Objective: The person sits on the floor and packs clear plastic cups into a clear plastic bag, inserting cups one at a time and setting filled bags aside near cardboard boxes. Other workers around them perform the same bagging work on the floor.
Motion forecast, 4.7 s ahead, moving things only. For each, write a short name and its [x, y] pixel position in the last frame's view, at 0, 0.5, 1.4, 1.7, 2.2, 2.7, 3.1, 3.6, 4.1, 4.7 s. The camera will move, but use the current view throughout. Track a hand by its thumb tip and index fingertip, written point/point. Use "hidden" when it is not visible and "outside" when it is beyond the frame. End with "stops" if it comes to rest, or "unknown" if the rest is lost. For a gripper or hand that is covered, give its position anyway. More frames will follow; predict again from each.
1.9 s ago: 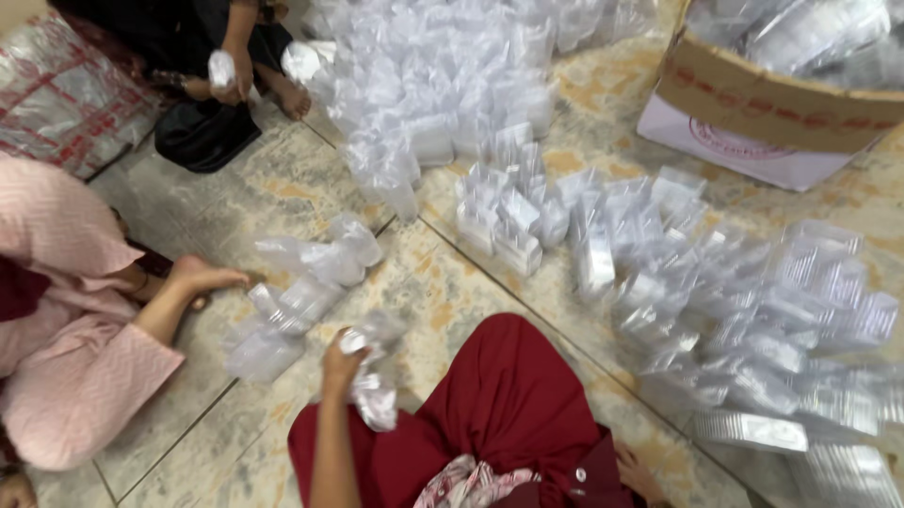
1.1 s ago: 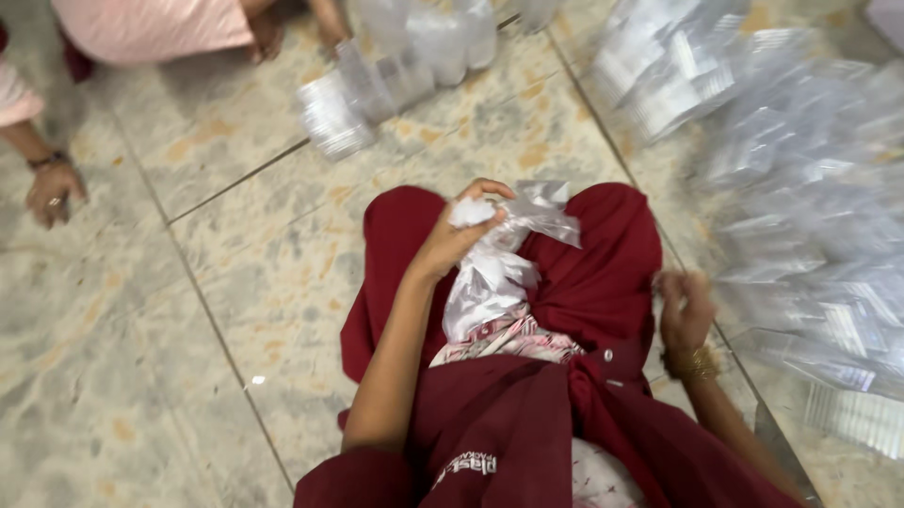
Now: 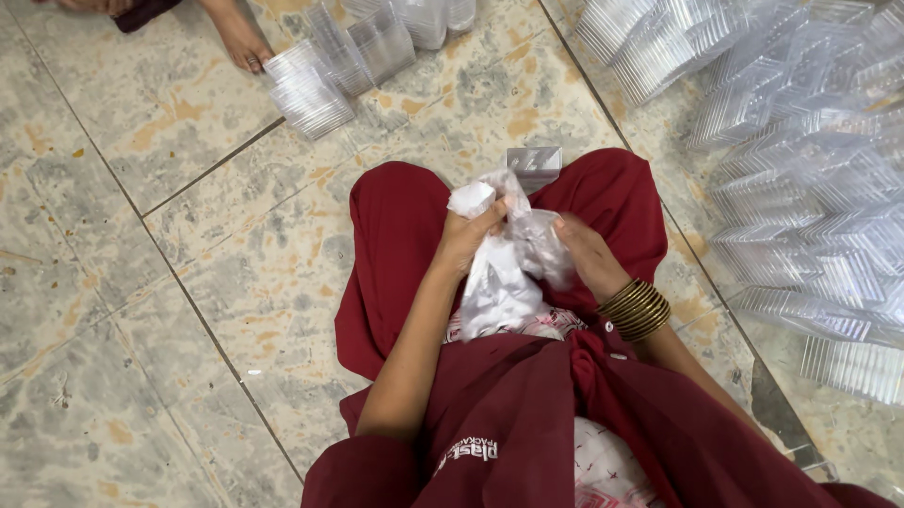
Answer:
bunch of white plastic bags: [494, 275] [509, 282] [509, 279] [509, 283] [501, 273] [497, 274] [479, 288] [484, 266] [460, 239] [462, 169]
clear plastic bag: [534, 237] [533, 248] [539, 267] [539, 260] [534, 252] [532, 258] [544, 240] [523, 230] [471, 192] [483, 130]
filled bag of cups: [425, 21] [425, 21] [425, 21] [425, 21] [425, 21] [425, 21] [425, 21] [425, 21] [425, 21] outside
left hand: [509, 202]/[502, 205] [513, 192]/[513, 207] [518, 219]/[501, 229] [524, 214]/[504, 212] [506, 195]/[508, 194] [507, 196]/[512, 196] [488, 218]/[498, 217] [480, 207]/[481, 197] [418, 189]/[415, 180] [444, 130]/[430, 110]
right hand: [558, 220]/[542, 220] [548, 205]/[549, 199] [547, 213]/[543, 216] [562, 195]/[554, 217] [543, 209]/[544, 207] [540, 216]/[541, 226] [588, 199]/[578, 205] [569, 208]/[565, 182] [594, 143]/[625, 99] [397, 15]/outside

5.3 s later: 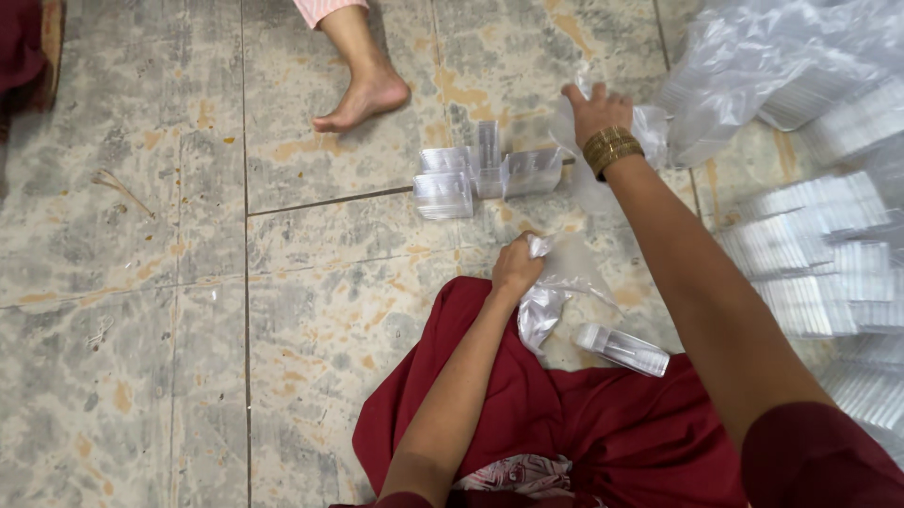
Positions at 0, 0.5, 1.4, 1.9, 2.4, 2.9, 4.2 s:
bunch of white plastic bags: [540, 303] [504, 266] [528, 212] [547, 182] [457, 233] [528, 198] [516, 412]
clear plastic bag: [572, 268] [519, 229] [542, 204] [554, 170] [467, 213] [544, 184] [605, 428]
stack of clear plastic cups: [533, 171] [533, 171] [576, 156] [596, 137] stops
stack of clear plastic cups: [444, 196] [444, 196] [458, 126] [446, 127] [446, 127] [571, 83] [633, 123]
stack of clear plastic cups: [445, 161] [445, 161] [527, 125] [574, 84] [562, 74] stops
stack of clear plastic cups: [489, 158] [489, 158] [542, 104] [605, 93] hidden hidden hidden
filled bag of cups: [576, 124] [629, 132] [634, 131] [634, 131] [634, 131] [634, 131] hidden
filled bag of cups: [599, 176] [626, 204] [634, 202] stops
filled bag of cups: [647, 137] [691, 154] [675, 168] stops
left hand: [539, 256]/[539, 239] [473, 223]/[448, 211] [543, 169]/[472, 139] [574, 115]/[532, 72] [444, 175]/[412, 159] [543, 136]/[521, 89] [574, 372]/[568, 350]
right hand: [583, 114]/[563, 84] [619, 175]/[655, 116] [719, 435]/[748, 418] [721, 447]/[745, 433] [711, 440]/[742, 424] [704, 439]/[740, 424] [674, 407]/[659, 402]

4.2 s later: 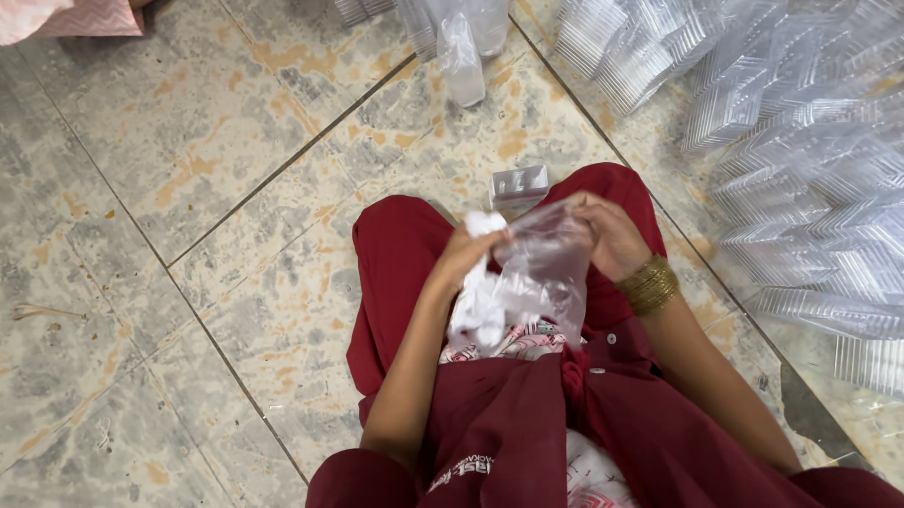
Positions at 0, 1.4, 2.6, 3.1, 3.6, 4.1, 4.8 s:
bunch of white plastic bags: [477, 294] [477, 265] [472, 255] [470, 255] [477, 250] [478, 249] [481, 263]
clear plastic bag: [545, 261] [529, 222] [493, 223] [492, 213] [481, 193] [487, 179] [516, 72]
stack of clear plastic cups: [518, 188] [514, 200] [491, 196] [487, 187] [481, 187] [487, 182] [518, 77]
left hand: [503, 234]/[492, 222] [476, 210]/[475, 215] [458, 189]/[449, 188] [453, 195]/[449, 200] [466, 185]/[455, 188] [464, 188]/[451, 191] [444, 195]/[456, 201]
right hand: [580, 209]/[567, 212] [547, 184]/[536, 163] [519, 183]/[519, 170] [523, 182]/[525, 162] [517, 182]/[521, 165] [519, 202]/[516, 165] [512, 108]/[542, 72]

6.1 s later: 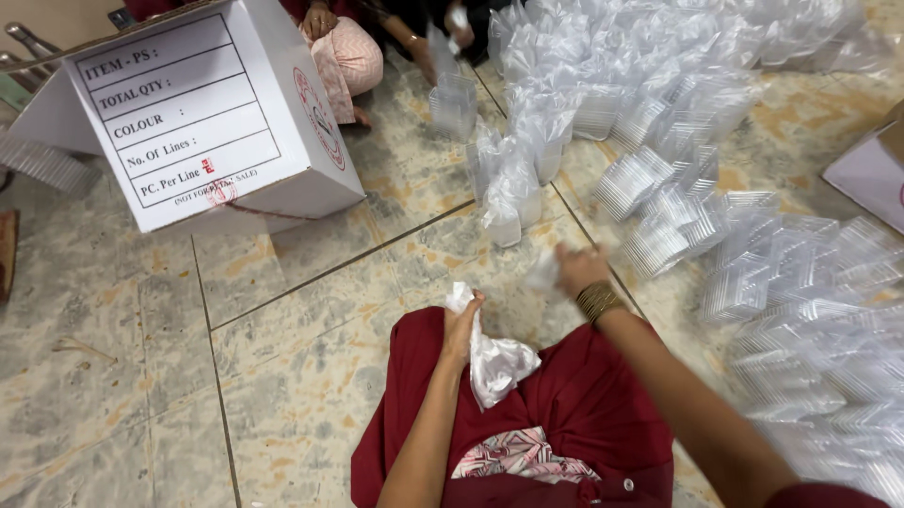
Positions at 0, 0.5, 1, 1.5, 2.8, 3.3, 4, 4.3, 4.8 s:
bunch of white plastic bags: [494, 360] [490, 339] [545, 367] [555, 372] [534, 403] [531, 400] [531, 401] [530, 403] [522, 405]
stack of clear plastic cups: [548, 271] [531, 312] stops
left hand: [480, 298]/[479, 295] [459, 295]/[468, 298] [518, 312]/[530, 307] [530, 321]/[539, 314] [542, 339]/[543, 339] [538, 335]/[524, 349] [541, 339]/[539, 345] [542, 339]/[531, 350] [527, 332]/[528, 338]
right hand: [553, 276]/[563, 246] [763, 218]/[860, 233] [676, 305]/[674, 285] [554, 343]/[557, 328] [565, 337]/[565, 343] [566, 340]/[562, 346] [565, 340]/[563, 341] [563, 344]/[561, 340] [557, 372]/[552, 375]

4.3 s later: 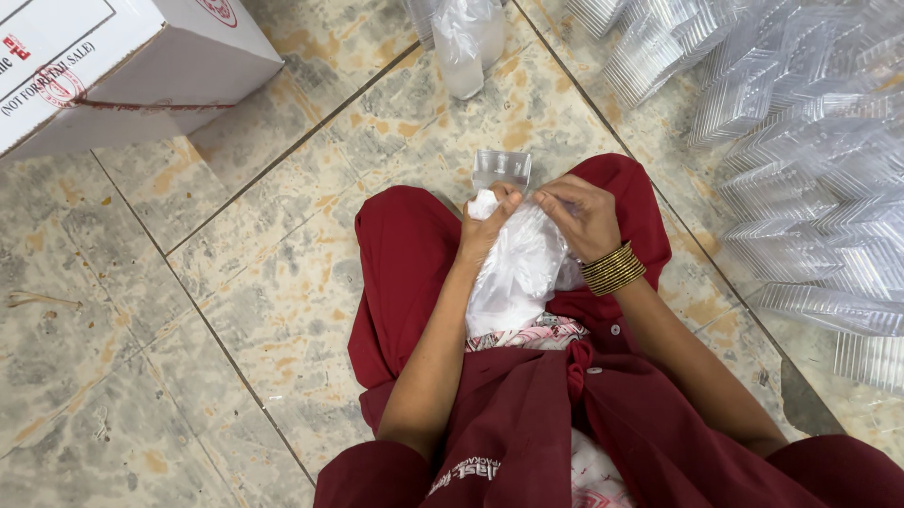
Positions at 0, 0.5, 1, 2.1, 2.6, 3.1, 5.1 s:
bunch of white plastic bags: [511, 264] [504, 267] [476, 268] [467, 234] [474, 240] [477, 239] [486, 247]
clear plastic bag: [537, 237] [530, 225] [527, 239] [499, 150] [502, 167] [492, 172] hidden
left hand: [517, 197]/[507, 210] [500, 192]/[503, 198] [475, 201]/[480, 194] [469, 167]/[472, 169] [464, 179]/[468, 181] [471, 175]/[463, 175] [469, 204]/[477, 181]
right hand: [540, 199]/[537, 194] [537, 228]/[532, 232] [546, 195]/[545, 193] [535, 163]/[534, 140] [530, 170]/[532, 142] [523, 170]/[529, 156] unknown

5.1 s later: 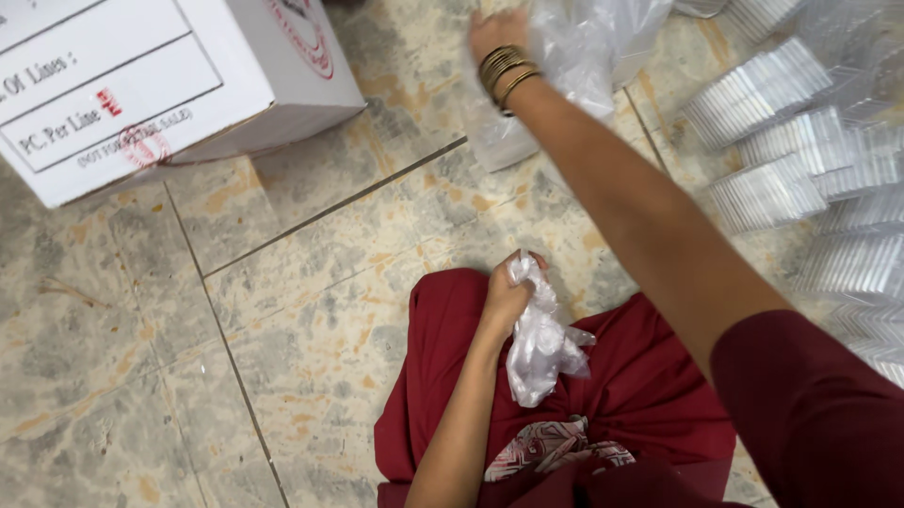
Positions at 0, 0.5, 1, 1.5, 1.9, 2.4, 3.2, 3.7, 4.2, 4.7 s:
bunch of white plastic bags: [540, 341] [527, 347] [562, 355] [568, 365] [567, 366] [563, 372] [575, 373] [573, 371] [566, 375] [539, 371]
clear plastic bag: hidden hidden hidden [584, 353] [586, 353] [584, 358] [600, 359] [591, 358] [630, 333] [600, 332]
stack of clear plastic cups: hidden [411, 221] [574, 276] [595, 304] stops
left hand: [529, 289]/[543, 268] [549, 280]/[547, 258] [567, 296]/[564, 284] [562, 284]/[566, 298] [586, 301]/[575, 310] [585, 302]/[575, 300] [598, 307]/[593, 301] [599, 309]/[597, 306] [608, 323]/[610, 314] [567, 314]/[579, 306]

